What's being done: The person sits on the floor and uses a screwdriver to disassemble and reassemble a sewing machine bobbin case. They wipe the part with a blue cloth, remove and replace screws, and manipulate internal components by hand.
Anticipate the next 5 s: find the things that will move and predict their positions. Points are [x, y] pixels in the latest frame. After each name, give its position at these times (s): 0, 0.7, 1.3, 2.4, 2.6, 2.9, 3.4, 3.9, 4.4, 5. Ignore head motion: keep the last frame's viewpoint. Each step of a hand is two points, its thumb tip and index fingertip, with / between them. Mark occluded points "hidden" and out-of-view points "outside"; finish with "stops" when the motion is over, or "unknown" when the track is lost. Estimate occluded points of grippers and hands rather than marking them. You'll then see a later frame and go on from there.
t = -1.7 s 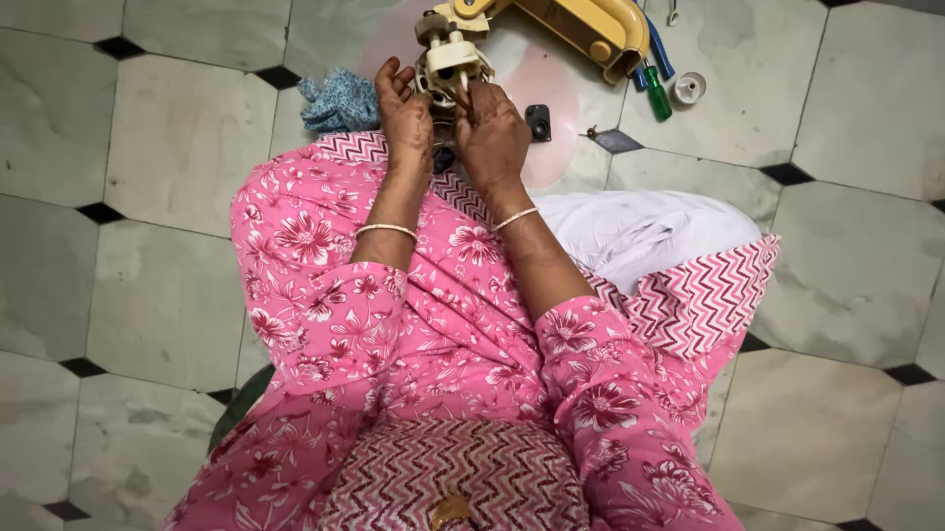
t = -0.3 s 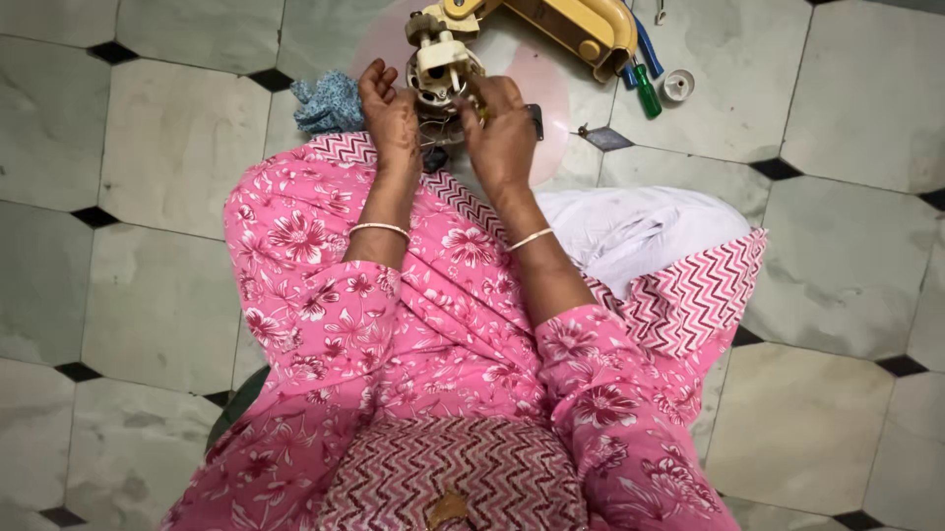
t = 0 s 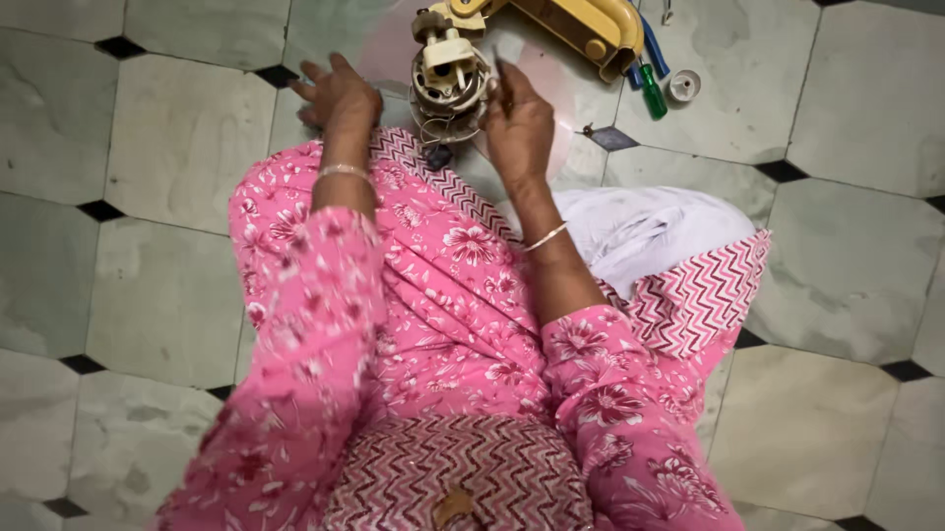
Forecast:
blue patterned cloth: [313, 100] [444, 110] [418, 98] [452, 133] [465, 113] [464, 123] [456, 125] [453, 140] [459, 130] [450, 119]
yellow-handled screwdriver: [485, 104] [490, 102] hidden hidden hidden hidden [454, 105] [485, 95] [518, 84] hidden
left hand: [365, 96]/[336, 62] [454, 136]/[444, 111] [425, 114]/[428, 95] [448, 164]/[449, 112] [459, 145]/[454, 103] [456, 139]/[463, 113] [454, 138]/[459, 116] [457, 134]/[446, 109] [461, 135]/[447, 106] [448, 140]/[446, 107]
right hand: [494, 94]/[495, 61] [455, 109]/[470, 99] [445, 113]/[430, 69] [446, 122]/[463, 90] [468, 98]/[489, 86] [475, 97]/[496, 81] [455, 113]/[473, 96] [461, 85]/[467, 86] [485, 90]/[484, 89] [454, 98]/[471, 74]

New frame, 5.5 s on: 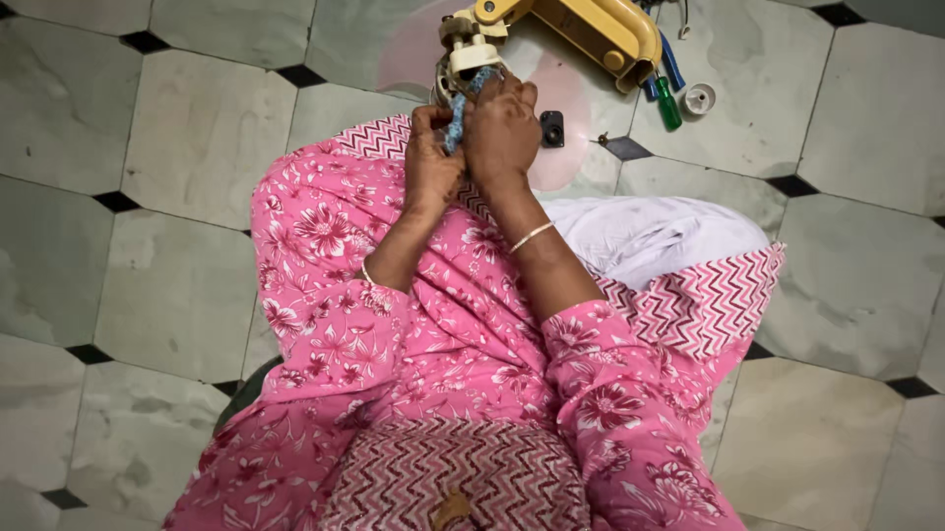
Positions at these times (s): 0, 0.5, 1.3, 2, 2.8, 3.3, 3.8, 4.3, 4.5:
blue patterned cloth: [462, 112] [475, 119] [469, 136] [461, 122] [476, 116] [474, 130] [470, 134] [471, 145] [457, 143]
yellow-handled screwdriver: hidden [510, 129] hidden hidden [512, 126] [524, 109] [516, 110] [507, 112] [502, 112]
left hand: [458, 143]/[443, 114] [485, 126]/[453, 93] [476, 151]/[467, 128] [465, 151]/[458, 126] [476, 131]/[460, 108] [477, 128]/[450, 101] [482, 149]/[478, 109] [476, 146]/[466, 120] [452, 142]/[445, 109]
right hand: [469, 106]/[491, 88] [496, 86]/[480, 94] [482, 103]/[493, 89] [471, 99]/[492, 84] [497, 91]/[492, 104] [491, 97]/[485, 99] [473, 106]/[488, 88] [472, 107]/[484, 99] [477, 135]/[482, 105]

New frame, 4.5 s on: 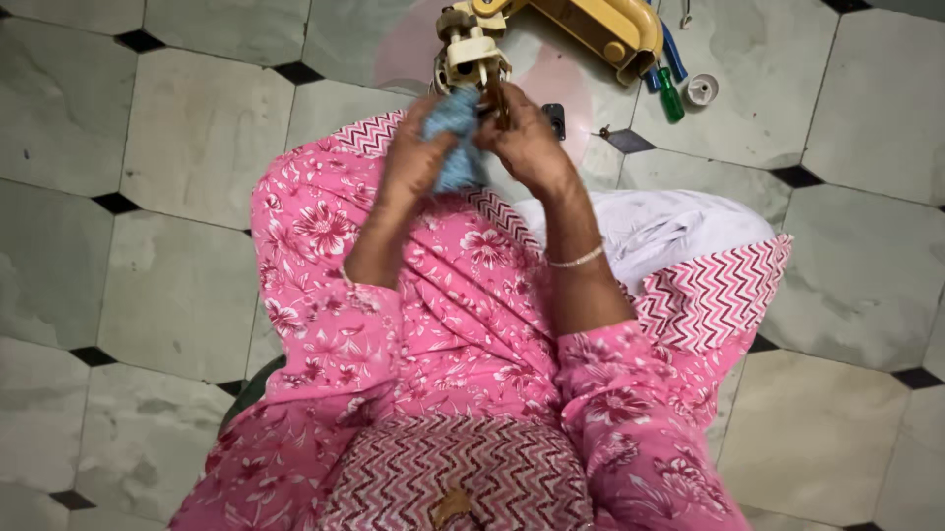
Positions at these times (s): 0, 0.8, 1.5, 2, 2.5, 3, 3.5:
blue patterned cloth: [455, 139] [437, 148] [440, 151] [354, 56] [413, 77] stops
yellow-handled screwdriver: [501, 106] hidden hidden [536, 80] [490, 71] hidden hidden
left hand: [450, 137]/[443, 104] [431, 143]/[419, 104] [434, 146]/[425, 107] [348, 54]/[312, 13] [394, 47]/[386, 26] [404, 43]/[403, 31] [409, 42]/[408, 32]
right hand: [475, 130]/[480, 99] [476, 122]/[471, 87] [481, 122]/[478, 90] [530, 81]/[538, 64] [500, 66]/[506, 56] [509, 80]/[487, 66] [493, 77]/[483, 62]

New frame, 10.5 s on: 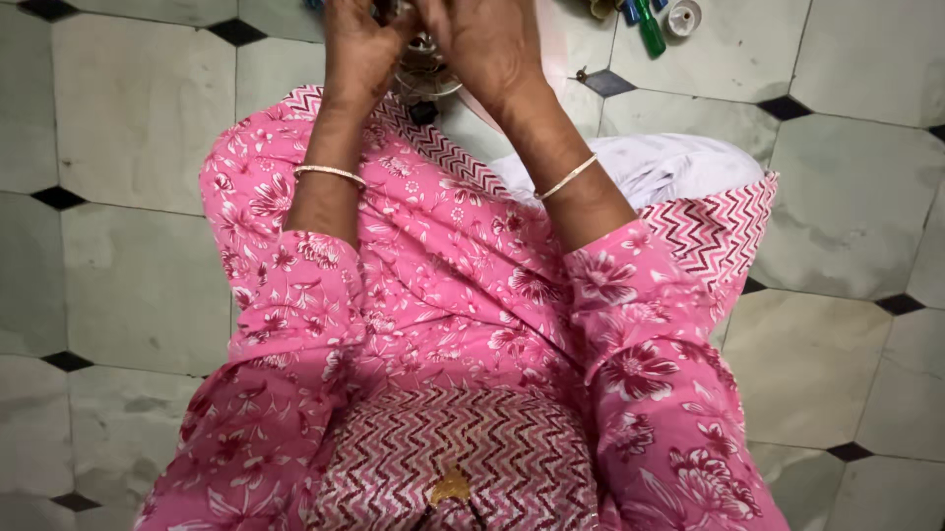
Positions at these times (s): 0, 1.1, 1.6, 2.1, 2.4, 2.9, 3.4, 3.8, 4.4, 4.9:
yellow-handled screwdriver: hidden [600, 83] [589, 79] [585, 83] [556, 77] hidden hidden hidden [563, 63] [495, 28]
motor assembly with cream plastic housing: [422, 52] [421, 37] stops
left hand: [417, 14]/[409, 0] [415, 40]/[408, 27] [413, 43]/[405, 29] outside/[361, 11] outside/[345, 16] [382, 27]/[399, 32] [378, 26]/[392, 29] [395, 15]/outside outside outside
right hand: outside/[440, 1] [610, 70]/[621, 39] [598, 75]/[611, 49] [594, 75]/[606, 51] [562, 25]/outside [448, 6]/outside outside outside outside [521, 21]/[516, 15]

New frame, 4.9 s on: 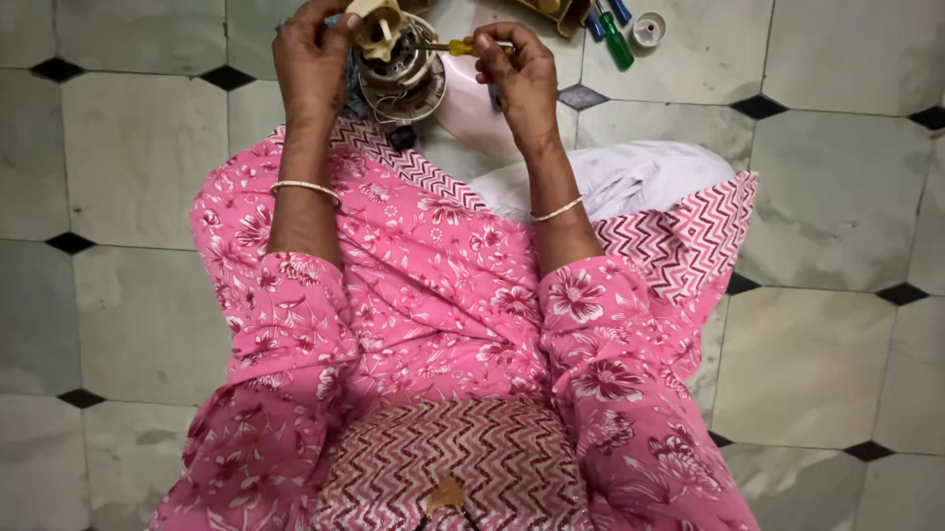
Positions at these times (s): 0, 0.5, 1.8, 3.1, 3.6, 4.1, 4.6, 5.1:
yellow-handled screwdriver: [461, 47] [456, 51] [461, 64] [503, 56] [419, 32] [435, 31] [492, 69] [492, 67]
left hand: [353, 16]/[346, 3] [355, 19]/[344, 7] [358, 25]/[346, 14] [286, 12]/[284, 13] [352, 48]/[356, 36] [371, 45]/[367, 34] [359, 46]/[358, 35] [345, 32]/[344, 19]
right hand: [484, 39]/[480, 34] [468, 44]/[471, 41] [431, 56]/[437, 56] [473, 34]/[478, 21] [388, 50]/outside [407, 50]/[425, 16] [458, 71]/[472, 56] [461, 64]/[473, 52]

